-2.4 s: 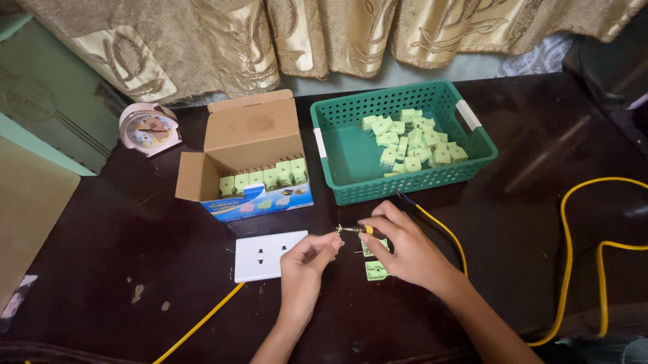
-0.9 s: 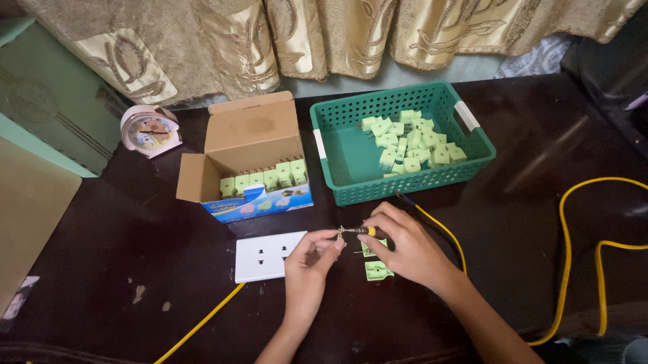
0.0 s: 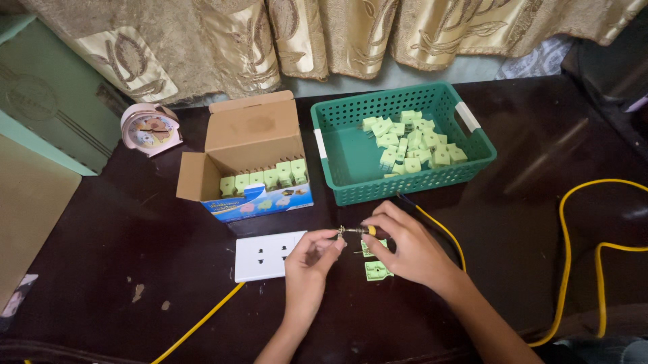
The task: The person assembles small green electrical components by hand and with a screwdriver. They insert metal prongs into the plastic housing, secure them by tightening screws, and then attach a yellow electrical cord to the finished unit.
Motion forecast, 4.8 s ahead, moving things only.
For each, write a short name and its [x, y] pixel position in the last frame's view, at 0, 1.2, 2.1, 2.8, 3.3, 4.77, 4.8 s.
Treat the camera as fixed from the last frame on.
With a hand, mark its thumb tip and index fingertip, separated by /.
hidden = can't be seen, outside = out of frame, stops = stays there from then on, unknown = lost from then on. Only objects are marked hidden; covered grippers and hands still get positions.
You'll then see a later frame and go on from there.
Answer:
screwdriver with maroon and yellow handle: [371, 231] [372, 232] [373, 232] [372, 230] [375, 233] [385, 227] [385, 227]
left hand: [340, 243]/[339, 236] [342, 243]/[339, 236] [343, 244]/[340, 236] [342, 244]/[340, 236] [343, 245]/[340, 238] [355, 254]/[353, 254] [354, 254]/[353, 256]
right hand: [364, 239]/[364, 228] [364, 240]/[366, 221] [364, 240]/[372, 233] [366, 238]/[363, 219] [366, 240]/[374, 234] [376, 237]/[387, 229] [376, 236]/[388, 229]

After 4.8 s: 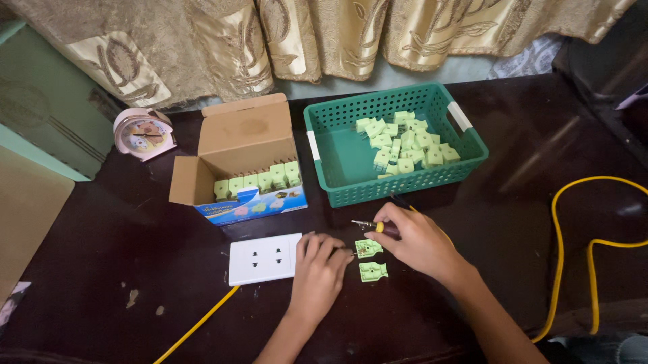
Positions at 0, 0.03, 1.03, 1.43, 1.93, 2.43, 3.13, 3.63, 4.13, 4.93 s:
metal plug prong: [357, 254] [357, 254] [336, 227] [335, 226] [337, 227] [338, 229] [341, 230] [344, 234] [346, 236] [348, 237]
left hand: [350, 255]/[348, 255] [349, 255]/[348, 257] [328, 234]/[329, 229] [329, 235]/[329, 225] [336, 239]/[335, 229] [337, 239]/[339, 234] [341, 241]/[340, 234] [343, 244]/[343, 239] [345, 246]/[346, 245] [346, 247]/[349, 247]
right hand: [371, 237]/[382, 229] [371, 237]/[383, 230] [361, 242]/[364, 243] [361, 243]/[363, 242] [362, 245]/[365, 238] [364, 239]/[372, 233] stops

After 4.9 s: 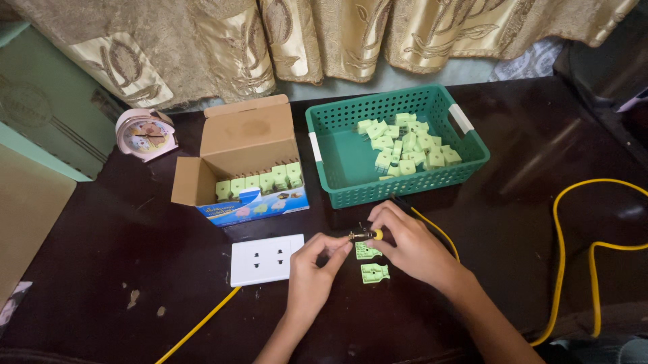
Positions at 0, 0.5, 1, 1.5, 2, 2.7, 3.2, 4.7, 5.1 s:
metal plug prong: [350, 237] [350, 236] [349, 235] [349, 236] [352, 238] [340, 230] stops
left hand: [348, 247]/[351, 247] [347, 246]/[349, 246] [347, 246]/[348, 246] [347, 245]/[348, 245] [349, 248]/[351, 247] [339, 239]/[340, 235] stops
right hand: [369, 243]/[377, 234] [376, 243]/[366, 230] [367, 242]/[372, 236] [369, 248]/[370, 231] [367, 241]/[364, 236] [365, 243]/[360, 234] [364, 241]/[353, 230] [363, 243]/[374, 234] [364, 237]/[369, 231]

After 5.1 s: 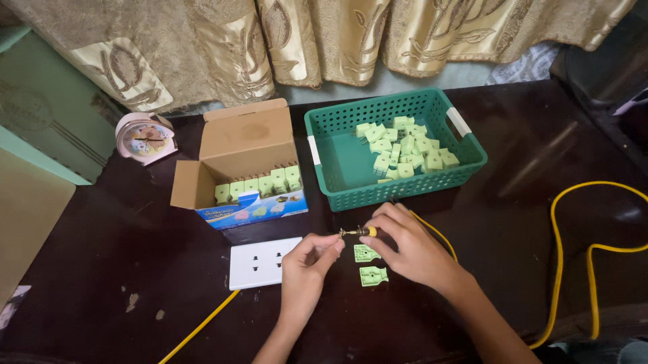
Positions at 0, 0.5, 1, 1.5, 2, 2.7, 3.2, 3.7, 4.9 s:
screwdriver with maroon and yellow handle: [372, 232] [374, 235] [374, 232] [426, 204] [427, 208] [435, 220] stops
metal plug prong: [341, 234] [343, 234] [343, 233] [336, 232] [348, 239] [347, 238] [347, 238] [347, 240] [342, 256]
left hand: [340, 244]/[342, 241] [341, 245]/[344, 241] [340, 244]/[341, 240] [335, 241]/[333, 243] [344, 245]/[342, 245] [339, 245]/[336, 230] [337, 245]/[332, 227] [333, 254]/[327, 243] [335, 246]/[332, 235]
right hand: [363, 240]/[368, 235] [366, 246]/[378, 236] [369, 240]/[375, 235] [421, 210]/[425, 199] [422, 208]/[424, 201] [368, 231]/[371, 241] [369, 233]/[381, 241] [372, 233]/[385, 241] [366, 247]/[379, 253]

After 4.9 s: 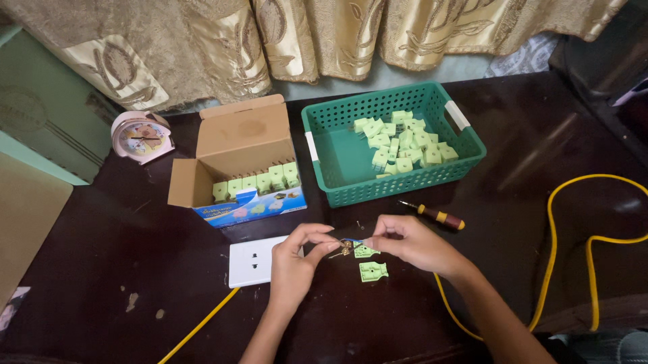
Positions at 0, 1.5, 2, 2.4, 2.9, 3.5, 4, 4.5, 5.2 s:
metal plug prong: [342, 243] [355, 244] [356, 243] [355, 243] stops
metal plug prong: [341, 253] [355, 250] [356, 249] [356, 249] [354, 248] [353, 248] [353, 248] [356, 248] [350, 248]
left hand: [334, 242]/[331, 232] [334, 258]/[350, 249] [341, 251]/[355, 243] [340, 255]/[355, 249] [333, 256]/[350, 252] [328, 255]/[348, 250] [335, 257]/[349, 251] [369, 268]/[363, 260] [370, 286]/[369, 260]
right hand: [365, 243]/[378, 249] [379, 247]/[393, 251] [381, 246]/[394, 253] [380, 246]/[394, 252] [373, 252]/[383, 244] [372, 253]/[375, 244] [371, 245]/[370, 245] stops

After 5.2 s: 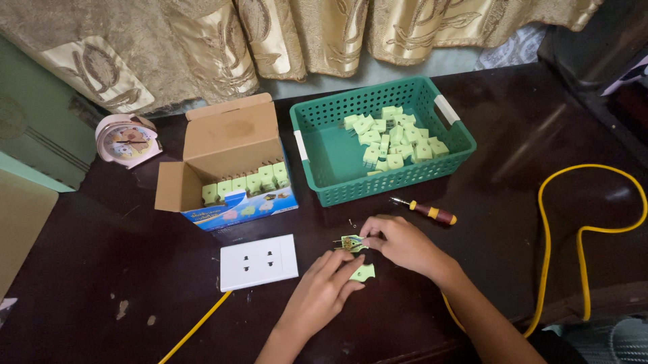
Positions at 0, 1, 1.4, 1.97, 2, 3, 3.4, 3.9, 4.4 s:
metal plug prong: [343, 241] hidden hidden hidden hidden [358, 201] [344, 205] stops
metal plug prong: [343, 247] hidden hidden hidden hidden [354, 205] [341, 211] [335, 211] [334, 211]
green plug housing half: [352, 243] [359, 246] [360, 245] [357, 236] [359, 234] [368, 212] [353, 219] [349, 219] [348, 218]
green plug housing half: [362, 272] [358, 243] [359, 242] [356, 232] [357, 230] [368, 209] [352, 216] stops
left hand: [364, 284]/[362, 258] [354, 255]/[354, 237] [344, 254]/[352, 235] [348, 243]/[349, 221] [347, 241]/[347, 217] [353, 221]/[348, 222] [353, 222]/[340, 210] [350, 223]/[333, 200] [351, 222]/[337, 199]
right hand: [365, 242]/[363, 241] [373, 241]/[362, 235] [370, 251]/[364, 238] [359, 242]/[361, 234] [360, 241]/[362, 233] [375, 220]/[370, 221] [357, 223]/[346, 226] [358, 226]/[347, 224] [358, 226]/[346, 220]

